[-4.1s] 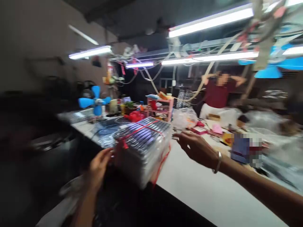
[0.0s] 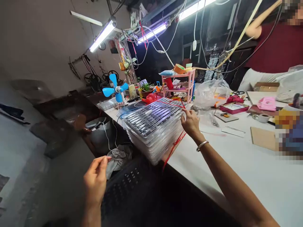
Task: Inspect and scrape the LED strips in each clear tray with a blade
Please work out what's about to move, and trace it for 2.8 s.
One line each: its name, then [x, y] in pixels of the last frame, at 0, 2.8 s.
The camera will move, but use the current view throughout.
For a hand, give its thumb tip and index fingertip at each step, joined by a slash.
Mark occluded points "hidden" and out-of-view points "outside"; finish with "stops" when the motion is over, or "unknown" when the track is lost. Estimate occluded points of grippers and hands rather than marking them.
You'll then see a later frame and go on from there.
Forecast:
left hand: [107, 159]/[110, 159] [91, 154]/[87, 146]
right hand: [182, 116]/[181, 110] [211, 143]/[207, 139]

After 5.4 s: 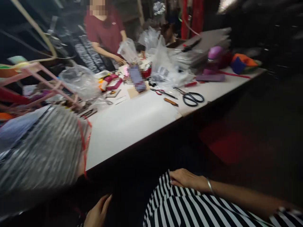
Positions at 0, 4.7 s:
red stool with green strap: [225, 144] [223, 133]
left hand: [109, 197]/[112, 199] [204, 151]/[201, 149]
right hand: [173, 184]/[175, 185] [216, 132]/[219, 129]

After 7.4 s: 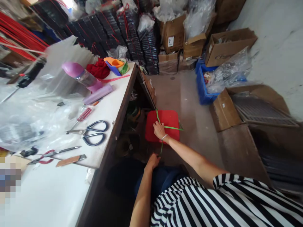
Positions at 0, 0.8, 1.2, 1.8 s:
left hand: [162, 158]/[160, 157] [162, 159]/[161, 156] [161, 156]/[159, 154] [154, 164]/[152, 162]
right hand: [152, 129]/[153, 126] [158, 120]/[159, 115] [165, 145]/[161, 142] [173, 129]/[172, 124]

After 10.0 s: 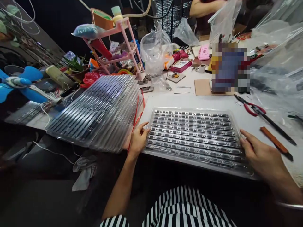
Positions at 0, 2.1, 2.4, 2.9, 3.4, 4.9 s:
clear tray of LED strips: [193, 136] [193, 133] [199, 132] [206, 134] [204, 134] [208, 134]
clear ribbed tray lid: [193, 134] outside [294, 89] [282, 92] [275, 94] [298, 90]
left hand: [149, 130]/[148, 124] [151, 145]/[154, 146] [171, 149]/[177, 140] [224, 168]/[222, 166] [220, 157]/[221, 159] [216, 150]/[213, 148]
right hand: [241, 142]/[239, 134] outside outside outside/[297, 138] outside/[293, 136] outside/[302, 137]

